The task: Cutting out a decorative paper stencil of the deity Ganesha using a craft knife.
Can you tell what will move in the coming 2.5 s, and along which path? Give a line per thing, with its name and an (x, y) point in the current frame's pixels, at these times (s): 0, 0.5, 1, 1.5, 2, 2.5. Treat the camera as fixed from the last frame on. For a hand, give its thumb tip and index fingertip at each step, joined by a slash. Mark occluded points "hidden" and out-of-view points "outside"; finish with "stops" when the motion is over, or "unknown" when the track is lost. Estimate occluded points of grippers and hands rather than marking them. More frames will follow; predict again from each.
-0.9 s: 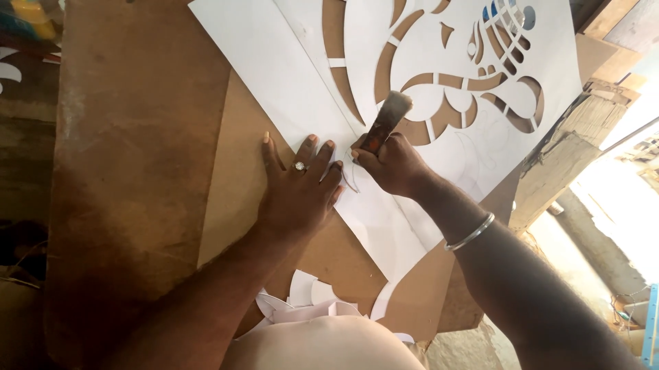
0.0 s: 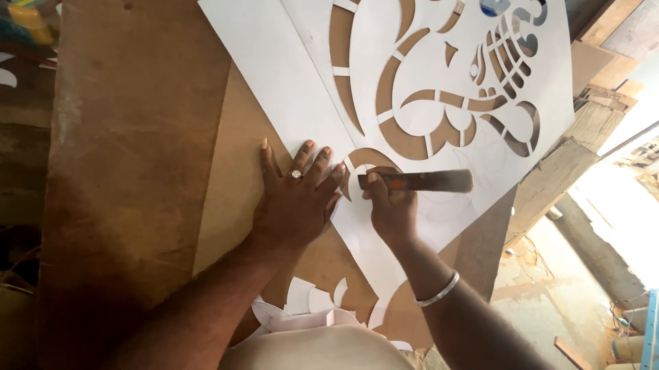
white paper Ganesha stencil: (399, 108) (399, 108) (399, 108) (399, 108) (409, 111) (358, 76)
flat metal craft knife: (417, 182) (421, 195) (440, 202) (524, 255) (529, 239) (464, 228)
left hand: (338, 197)/(338, 167) (341, 224)/(348, 194) (345, 235)/(348, 196) (341, 237)/(330, 183) (340, 230)/(334, 187) (352, 229)/(344, 184)
right hand: (372, 176)/(368, 176) (379, 185)/(374, 179) (397, 191)/(392, 185) (505, 229)/(490, 221) (507, 221)/(492, 215) (436, 222)/(425, 220)

